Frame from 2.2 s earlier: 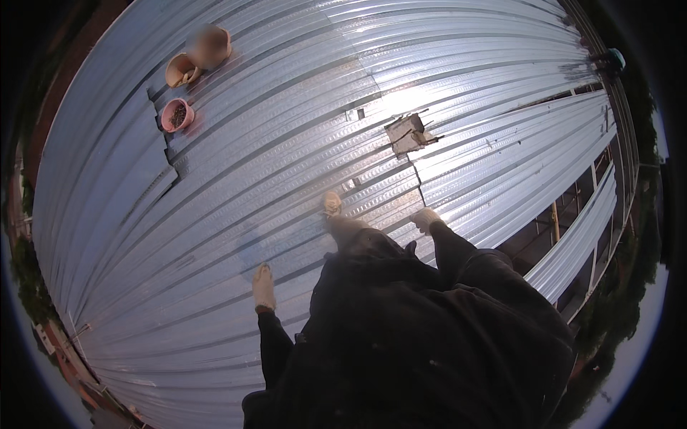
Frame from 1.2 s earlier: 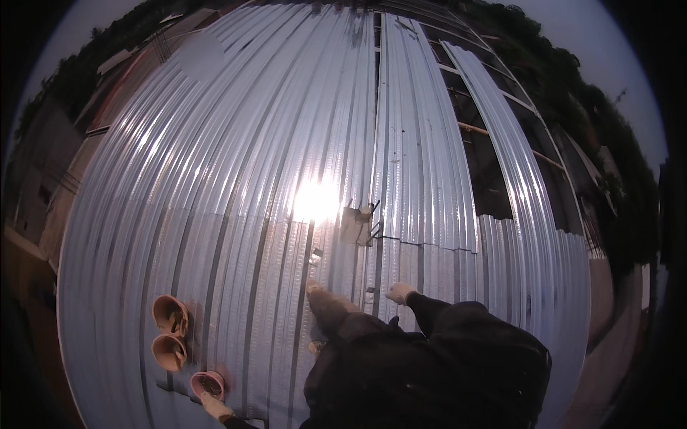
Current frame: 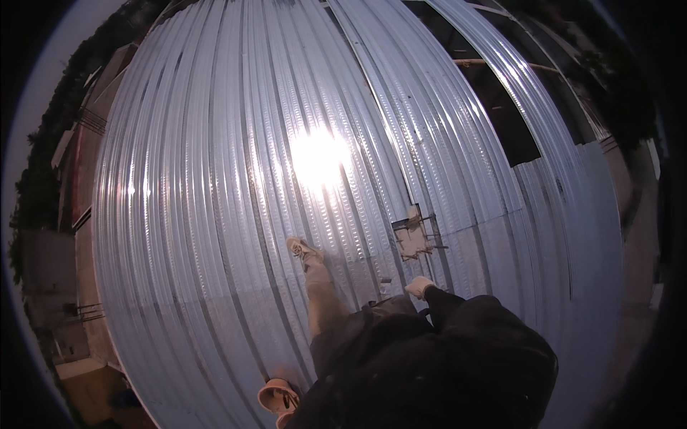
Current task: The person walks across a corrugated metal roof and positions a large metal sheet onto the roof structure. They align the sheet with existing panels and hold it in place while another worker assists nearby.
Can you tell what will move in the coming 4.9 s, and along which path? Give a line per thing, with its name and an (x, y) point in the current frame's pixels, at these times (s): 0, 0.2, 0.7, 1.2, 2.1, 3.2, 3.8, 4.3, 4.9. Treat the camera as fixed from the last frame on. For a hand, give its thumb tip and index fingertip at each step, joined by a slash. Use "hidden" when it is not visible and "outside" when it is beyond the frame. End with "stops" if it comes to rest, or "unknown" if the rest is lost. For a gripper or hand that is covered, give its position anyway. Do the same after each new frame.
left hand: (292, 367)/(295, 366) (277, 335)/(281, 337) (195, 173)/(199, 175) (229, 186)/(232, 192) (191, 87)/(194, 90) (202, 67)/(203, 72) (203, 25)/(204, 29) (208, 28)/(208, 32) (202, 11)/(203, 14)
right hand: (410, 288)/(416, 292) (415, 279)/(419, 281) (333, 148)/(336, 158) (348, 130)/(351, 139) (296, 76)/(301, 83) (270, 37)/(273, 40) (254, 10)/(254, 14) outside/(266, 1) outside

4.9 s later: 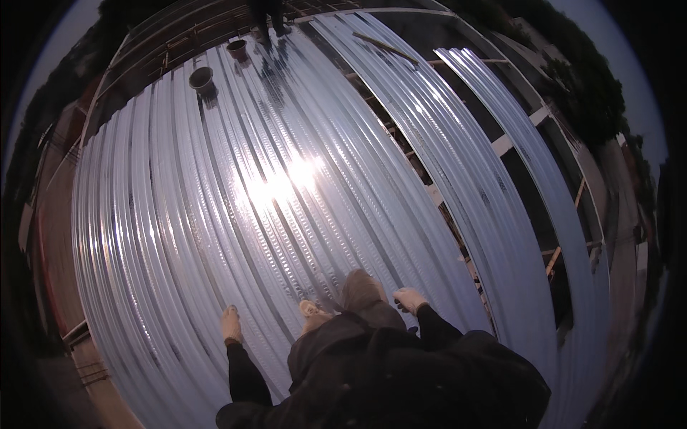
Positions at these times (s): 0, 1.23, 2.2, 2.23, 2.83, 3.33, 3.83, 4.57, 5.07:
left hand: (234, 308)/(236, 306) (221, 191)/(224, 197) (214, 152)/(214, 156) (215, 149)/(215, 153) (212, 101)/(213, 107) (182, 79)/(182, 85) (203, 73)/(203, 80) outside outside
right hand: (395, 294)/(395, 300) (351, 170)/(351, 179) (306, 71)/(306, 78) (306, 69)/(306, 76) (311, 95)/(311, 99) (273, 72)/(270, 76) (288, 59)/(290, 61) (291, 45)/(290, 46) (279, 39)/(277, 42)

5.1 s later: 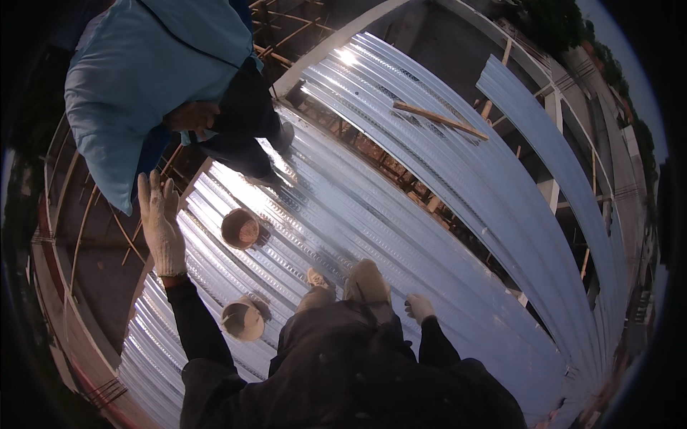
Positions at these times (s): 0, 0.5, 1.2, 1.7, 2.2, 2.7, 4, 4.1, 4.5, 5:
left hand: (153, 188)/(137, 179) (258, 169)/(259, 155) (325, 219)/(319, 210) (332, 187)/(326, 178) (330, 194)/(324, 189) (344, 207)/(339, 199) (309, 174)/(304, 175) (308, 173)/(303, 175) (337, 171)/(330, 178) (384, 166)/(380, 171)
right hand: (409, 295)/(406, 301) (416, 257)/(417, 259) (405, 302)/(402, 308) (423, 235)/(422, 238) (423, 248)/(421, 256) (421, 252)/(417, 260) (418, 267)/(413, 276) (421, 269)/(416, 278) (440, 228)/(435, 234) (431, 202)/(425, 203)

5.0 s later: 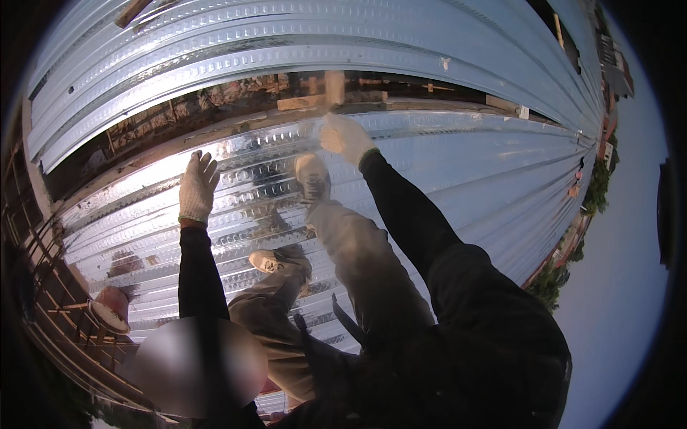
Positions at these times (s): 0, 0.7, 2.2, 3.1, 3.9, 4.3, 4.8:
large corrugated metal sheet: (343, 32) (354, 19) (285, 48) (277, 50) (277, 46) (282, 54) (278, 46)
left hand: (191, 157)/(200, 153) (179, 84)/(188, 83) (195, 117)/(195, 116) (203, 128)/(209, 132) (204, 127)/(213, 130) (201, 130)/(211, 135) (205, 125)/(214, 129)
right hand: (332, 116)/(323, 124) (321, 61)/(307, 58) (340, 83)/(331, 84) (321, 109)/(327, 101) (341, 94)/(330, 97) (325, 103)/(321, 103) (334, 94)/(326, 105)

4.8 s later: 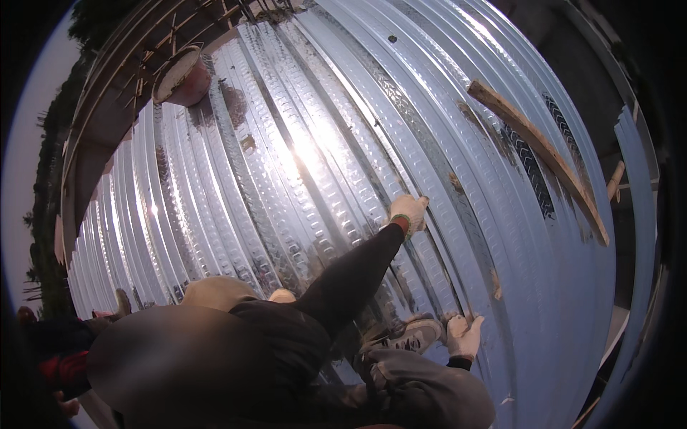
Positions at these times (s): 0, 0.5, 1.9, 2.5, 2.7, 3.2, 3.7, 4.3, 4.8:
large corrugated metal sheet: (515, 247) (512, 240) (541, 275) stops
left hand: (424, 200)/(417, 210) (415, 144)/(405, 155) (71, 287)/(90, 294) (56, 173)/(68, 184) (59, 85)/(68, 98) (63, 68)/(69, 82) outside/(132, 3) outside outside

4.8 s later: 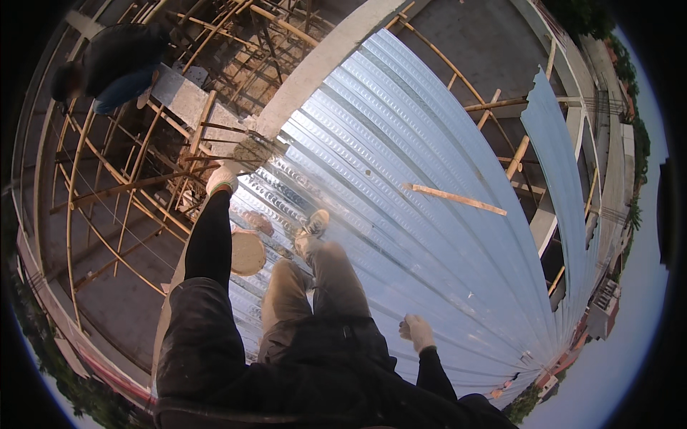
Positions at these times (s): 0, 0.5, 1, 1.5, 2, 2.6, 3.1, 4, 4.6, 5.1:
left hand: (231, 173)/(227, 173) (231, 177)/(227, 178) (234, 189)/(232, 191) (229, 191)/(222, 199) (200, 117)/(202, 125) (212, 57)/(214, 66) (201, 74)/(204, 82) (187, 61)/(188, 68) (193, 33)/(194, 41) (204, 1)/(203, 10)
right hand: (409, 315)/(404, 320) (416, 325)/(410, 331) (410, 279)/(403, 286) (432, 25)/(431, 40) (400, 34)/(397, 50) (395, 45)/(392, 63) (384, 44)/(380, 59) (388, 25)/(385, 40) (419, 66)/(413, 80) (406, 81)/(397, 91)

